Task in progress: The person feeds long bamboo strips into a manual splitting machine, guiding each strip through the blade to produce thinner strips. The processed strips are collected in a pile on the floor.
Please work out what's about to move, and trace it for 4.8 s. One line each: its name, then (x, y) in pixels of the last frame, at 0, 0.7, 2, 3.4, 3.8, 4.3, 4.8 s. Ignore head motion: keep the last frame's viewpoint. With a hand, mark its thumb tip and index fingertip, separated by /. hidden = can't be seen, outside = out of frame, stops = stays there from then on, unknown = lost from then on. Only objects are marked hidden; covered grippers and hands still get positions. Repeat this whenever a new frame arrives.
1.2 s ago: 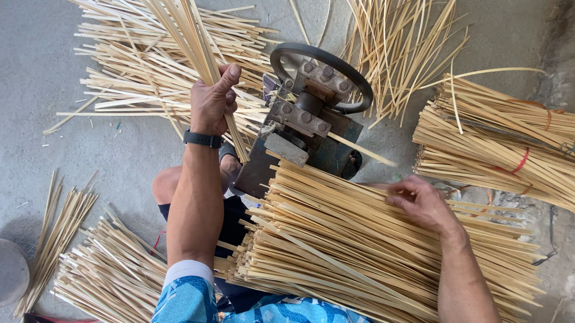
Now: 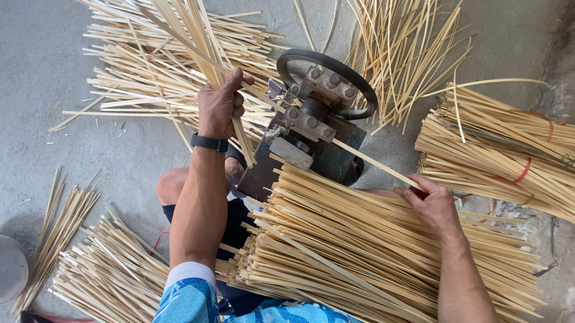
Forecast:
fanned bunch of thin bamboo strips: (208, 65) (176, 67) (195, 56) (218, 64) (220, 63) (223, 66) (184, 64)
single bamboo strip: hidden hidden hidden (423, 198) (385, 168) (262, 96) hidden
left hand: (237, 69)/(242, 78) (192, 54)/(207, 65) (221, 61)/(224, 69) (253, 73)/(249, 72) (253, 74)/(249, 73) (244, 67)/(252, 76) (196, 56)/(215, 67)
right hand: (396, 193)/(400, 183) (396, 214)/(396, 209) (433, 195)/(437, 188) (414, 201)/(413, 197) (396, 174)/(395, 172) (387, 212)/(389, 206) (428, 194)/(429, 190)

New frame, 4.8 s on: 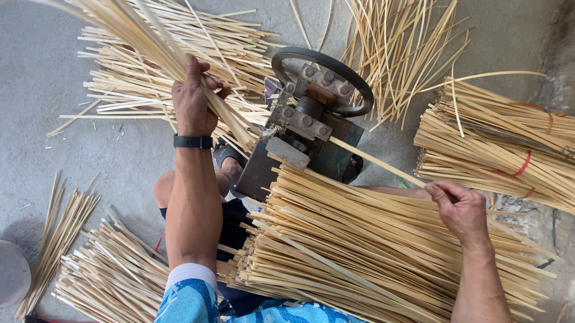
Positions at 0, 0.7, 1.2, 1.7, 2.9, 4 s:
fanned bunch of thin bamboo strips: (175, 65) (192, 64) (195, 63) (203, 60) (180, 65) (202, 61)
single bamboo strip: (422, 185) (345, 142) hidden hidden hidden hidden
single bamboo strip: hidden hidden (428, 194) (372, 157) hidden hidden
left hand: (188, 57)/(208, 67) (222, 59)/(223, 74) (223, 60)/(224, 73) (237, 67)/(233, 73) (197, 55)/(212, 59) (237, 68)/(230, 67)
right hand: (427, 190)/(428, 185) (392, 196)/(396, 184) (419, 195)/(416, 193) (388, 173)/(384, 168) (388, 216)/(390, 210) (385, 172)/(388, 162)

